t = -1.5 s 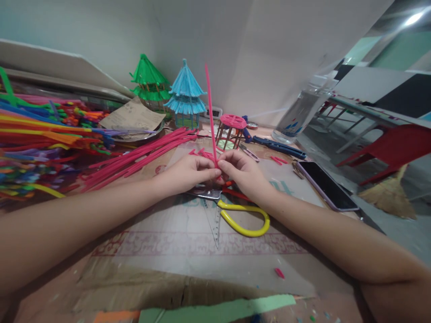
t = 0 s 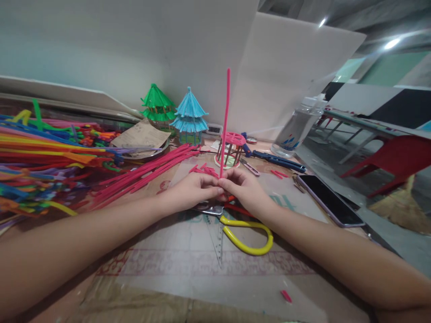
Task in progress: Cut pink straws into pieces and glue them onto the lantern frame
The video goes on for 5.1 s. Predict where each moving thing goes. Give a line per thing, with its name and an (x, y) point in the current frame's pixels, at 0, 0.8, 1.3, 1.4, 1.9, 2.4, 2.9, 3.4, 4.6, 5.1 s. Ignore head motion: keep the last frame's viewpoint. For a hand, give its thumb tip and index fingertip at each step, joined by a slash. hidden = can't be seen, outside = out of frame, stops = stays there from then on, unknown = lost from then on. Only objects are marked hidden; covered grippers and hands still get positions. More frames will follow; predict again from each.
long pink pipe cleaner: (226, 123) (227, 128) (226, 129) (224, 135) (222, 120) (225, 135) (215, 133) (219, 122) (231, 116) (241, 117)

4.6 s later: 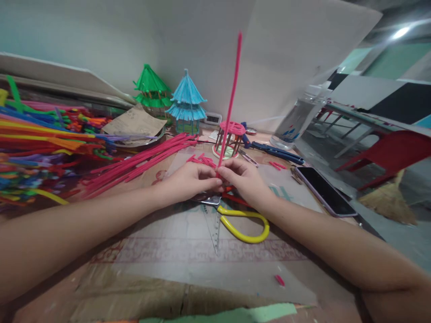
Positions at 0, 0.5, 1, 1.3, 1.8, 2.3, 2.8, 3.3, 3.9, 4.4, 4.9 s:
long pink pipe cleaner: (232, 100) (242, 103) (235, 111) (232, 101) (212, 58) (247, 93) (262, 124) (268, 128) (271, 123) (272, 125) (240, 163)
yellow and red scissors: (227, 207) (227, 207) (227, 207) (227, 204) (266, 166) (254, 176) (252, 181) (250, 187) stops
short pink pipe cleaner piece: hidden hidden (215, 166) (210, 159) (189, 115) (202, 142) (212, 165) stops
left hand: (225, 183)/(220, 190) (225, 181)/(222, 186) (220, 171)/(218, 180) (215, 163)/(213, 172) (198, 122)/(195, 137) (208, 152)/(203, 165) (212, 174)/(209, 187) stops
right hand: (215, 169)/(218, 172) (218, 167)/(221, 172) (240, 208)/(231, 195) (243, 211)/(219, 197) (249, 184)/(239, 159) (245, 195)/(235, 174) unknown

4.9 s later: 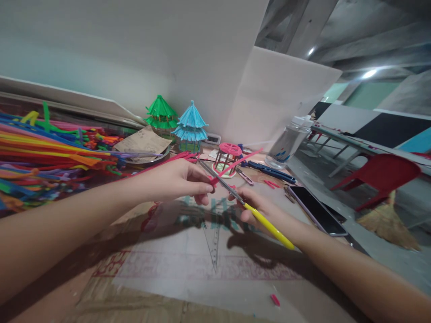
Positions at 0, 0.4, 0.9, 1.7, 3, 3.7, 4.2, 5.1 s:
long pink pipe cleaner: (246, 158) (246, 158) (246, 158) (246, 158) (227, 176) (240, 155) (209, 146) (209, 151)
yellow and red scissors: (245, 205) (241, 194) (225, 213) stops
short pink pipe cleaner piece: (213, 181) (211, 168) (215, 190) (218, 195) (208, 176) (217, 188) (212, 188) (211, 188)
short pink pipe cleaner piece: hidden (213, 166) (217, 188) (248, 175) hidden hidden hidden hidden
left hand: (214, 191)/(211, 202) (214, 178)/(210, 186) (219, 197)/(215, 205) (221, 202)/(218, 207) (215, 177)/(210, 181) (220, 193)/(220, 194) (217, 183)/(213, 187) (215, 184)/(214, 188)
right hand: (235, 216)/(230, 202) (231, 204)/(227, 191) (225, 211)/(219, 198) (250, 180)/(250, 182) (235, 173)/(233, 174) (226, 182)/(219, 176) (212, 187)/(213, 191) (211, 190)/(214, 196)

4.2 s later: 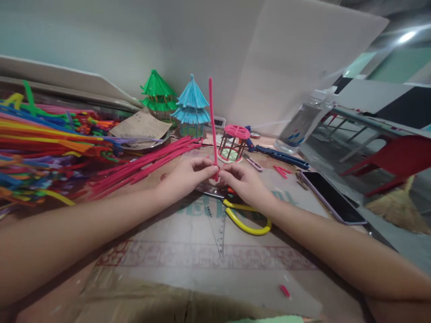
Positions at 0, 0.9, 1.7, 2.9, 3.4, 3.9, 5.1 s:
long pink pipe cleaner: (213, 124) (215, 127) (219, 125) (231, 118) (219, 128) (213, 121) (219, 121)
yellow and red scissors: (230, 201) (230, 201) (230, 201) (230, 201) (230, 201) (231, 200) (262, 180)
short pink pipe cleaner piece: (217, 175) (216, 175) (216, 170) (219, 171) (215, 168) (212, 164) (214, 163)
right hand: (217, 174)/(218, 178) (216, 176)/(220, 183) (216, 176)/(219, 183) (215, 181)/(215, 190) (216, 176)/(218, 190) (222, 186)/(221, 185) (257, 193)/(251, 178)

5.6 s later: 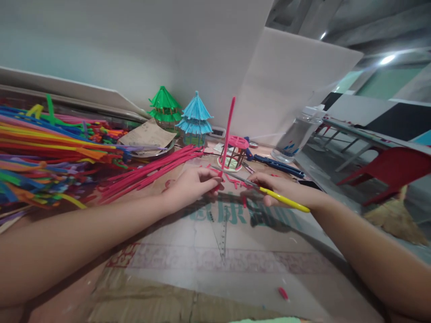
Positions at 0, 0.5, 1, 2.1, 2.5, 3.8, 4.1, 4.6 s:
long pink pipe cleaner: (228, 135) (234, 139) (236, 138) (217, 146) (208, 155) stops
yellow and red scissors: (261, 189) (260, 191) (261, 191) (260, 192) (258, 190) (234, 206) stops
short pink pipe cleaner piece: (220, 176) (222, 179) (222, 178) (221, 177) hidden (215, 167) (217, 169) (220, 182)
left hand: (223, 181)/(223, 185) (225, 183)/(224, 189) (224, 184)/(225, 188) (224, 183)/(224, 188) (224, 182)/(222, 189) (222, 171)/(218, 178) (223, 174)/(219, 182) (222, 183)/(218, 189)
right hand: (259, 204)/(248, 187) (255, 206)/(246, 191) (263, 208)/(248, 192) (252, 203)/(247, 194) (253, 200)/(249, 193) (209, 176)/(210, 174) (209, 157)/(205, 154) (229, 173)/(223, 170)

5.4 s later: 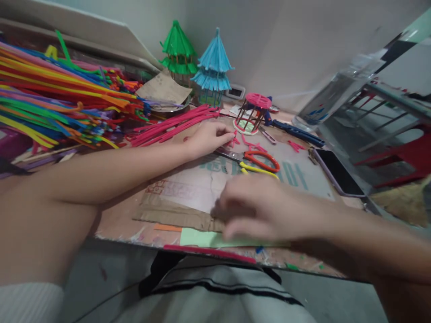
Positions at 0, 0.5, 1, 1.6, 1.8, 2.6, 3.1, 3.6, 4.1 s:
long pink pipe cleaner: (210, 254) (199, 251) (203, 254) (234, 166) (234, 166) (234, 166) (227, 160) (240, 145) (256, 131)
short pink pipe cleaner piece: hidden hidden hidden (242, 127) (242, 132) (296, 127) hidden hidden hidden
left hand: (236, 135)/(236, 141) (238, 137)/(236, 144) (238, 138)/(237, 145) (242, 129)/(239, 135) (242, 136)/(238, 143) (246, 133)/(238, 138) (242, 131)/(237, 137) (243, 135)/(238, 141) (246, 145)/(241, 145)
right hand: (222, 223)/(225, 208) (219, 256)/(222, 256) (226, 259)/(225, 264) (243, 130)/(239, 132) (237, 138)/(232, 131) (296, 127)/(296, 136) (231, 170)/(233, 166) (260, 141)/(254, 141) (277, 117)/(264, 122)

